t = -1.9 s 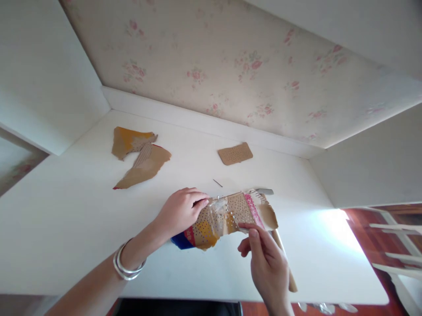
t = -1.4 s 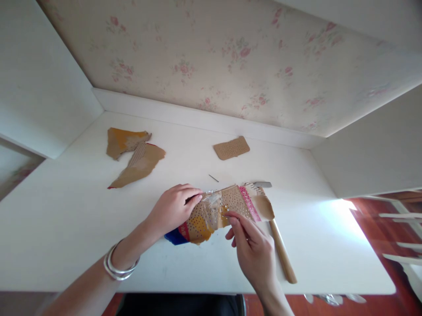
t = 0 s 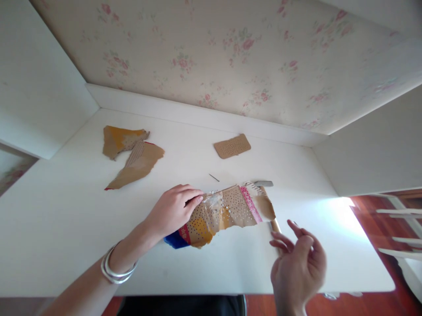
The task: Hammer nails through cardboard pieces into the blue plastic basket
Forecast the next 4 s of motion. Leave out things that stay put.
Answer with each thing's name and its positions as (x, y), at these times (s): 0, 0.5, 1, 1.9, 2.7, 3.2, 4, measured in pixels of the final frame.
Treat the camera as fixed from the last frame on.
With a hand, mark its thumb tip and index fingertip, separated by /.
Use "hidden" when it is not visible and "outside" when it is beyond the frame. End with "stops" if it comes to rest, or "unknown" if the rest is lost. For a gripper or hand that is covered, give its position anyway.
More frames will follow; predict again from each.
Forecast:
perforated cardboard with red stripes: (224, 212) (232, 210) (253, 211) (214, 220) (214, 216) (215, 217) (209, 219)
blue plastic basket: (176, 240) (177, 242) (185, 242) (159, 249) (182, 201) (149, 215) (150, 214)
thin metal nail: (295, 224) hidden hidden hidden hidden (289, 211) hidden
left hand: (201, 197)/(206, 197) (201, 198)/(205, 199) (208, 195)/(209, 195) (194, 199)/(192, 203) (193, 215)/(198, 201) (199, 225)/(202, 214) (196, 223)/(193, 202)
right hand: (299, 232)/(294, 228) (265, 211)/(264, 201) (295, 215)/(298, 200) (246, 233)/(248, 237) (245, 224)/(246, 222) (277, 221)/(286, 212) (210, 209)/(203, 215)

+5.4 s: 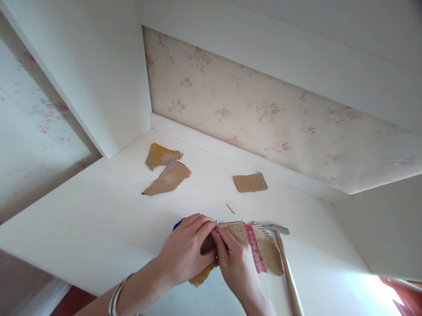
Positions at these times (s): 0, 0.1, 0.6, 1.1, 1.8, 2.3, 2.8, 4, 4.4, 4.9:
perforated cardboard with red stripes: (235, 239) (235, 237) (234, 240) (232, 246) (235, 248) (238, 251) (241, 250) (241, 250) (249, 240) (261, 238)
blue plastic basket: (178, 225) (178, 224) (181, 221) (195, 218) (189, 218) (196, 219) (197, 219) (195, 263) (197, 261) (202, 259)
wooden-handled hammer: (287, 268) (287, 268) (287, 268) (287, 268) (325, 280) (255, 296) (254, 293) hidden outside outside
thin metal nail: hidden hidden hidden hidden hidden hidden hidden hidden (208, 220) (210, 228)
left hand: (210, 245)/(220, 229) (209, 245)/(221, 226) (215, 234)/(221, 237) (210, 233)/(217, 237) (212, 234)/(220, 240) (212, 233)/(216, 244) (214, 233)/(217, 242) (214, 228)/(216, 233) (217, 230)/(220, 233) (226, 227)/(227, 231)
right hand: (217, 233)/(209, 239) (215, 234)/(208, 240) (216, 236)/(209, 242) (288, 267)/(295, 264) (300, 278)/(287, 276) (241, 305)/outside (240, 302)/outside unknown

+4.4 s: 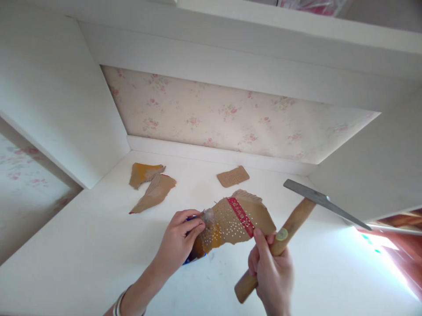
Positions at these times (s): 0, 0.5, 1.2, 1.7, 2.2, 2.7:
perforated cardboard with red stripes: (228, 224) (237, 219) (245, 224) (218, 243) (208, 244) (211, 241)
blue plastic basket: (191, 259) (195, 256) (205, 256) (211, 258) (217, 260) (217, 260)
wooden-handled hammer: (288, 229) (306, 233) (321, 243) (288, 257) (260, 250) (263, 252)
thin metal nail: (192, 218) (195, 224) (202, 220) (178, 225) (170, 238) (181, 241)
left hand: (201, 223)/(205, 226) (208, 219)/(211, 222) (216, 216)/(217, 225) (194, 222)/(194, 232) (184, 228)/(186, 231) (196, 231)/(200, 231)
right hand: (255, 229)/(266, 245) (275, 220)/(280, 234) (285, 225)/(292, 238) (258, 248)/(267, 260) (243, 246)/(252, 259) (252, 252)/(258, 265)

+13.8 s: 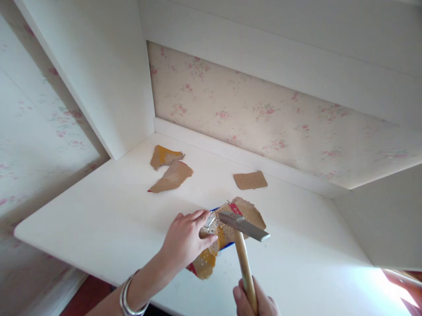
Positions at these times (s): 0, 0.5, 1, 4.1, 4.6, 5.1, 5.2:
perforated cardboard with red stripes: (224, 232) (225, 231) (224, 230) (233, 214) stops
wooden-handled hammer: hidden hidden (284, 259) (296, 282) stops
left hand: (212, 235)/(213, 214) (212, 236)/(213, 216) (213, 232)/(213, 214) (210, 230)/(210, 226) unknown

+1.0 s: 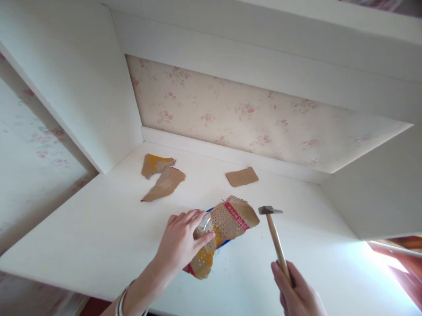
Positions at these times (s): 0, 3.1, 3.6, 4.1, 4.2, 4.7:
perforated cardboard with red stripes: (219, 227) (226, 211) stops
wooden-handled hammer: (278, 246) (292, 267) stops
left hand: (209, 231)/(207, 213) (207, 230)/(207, 226) unknown
right hand: (273, 263)/(277, 279) (258, 186)/(257, 194) (225, 197)/(225, 194) (237, 181)/(237, 178) (246, 179)/(243, 179) (241, 220)/(236, 226)

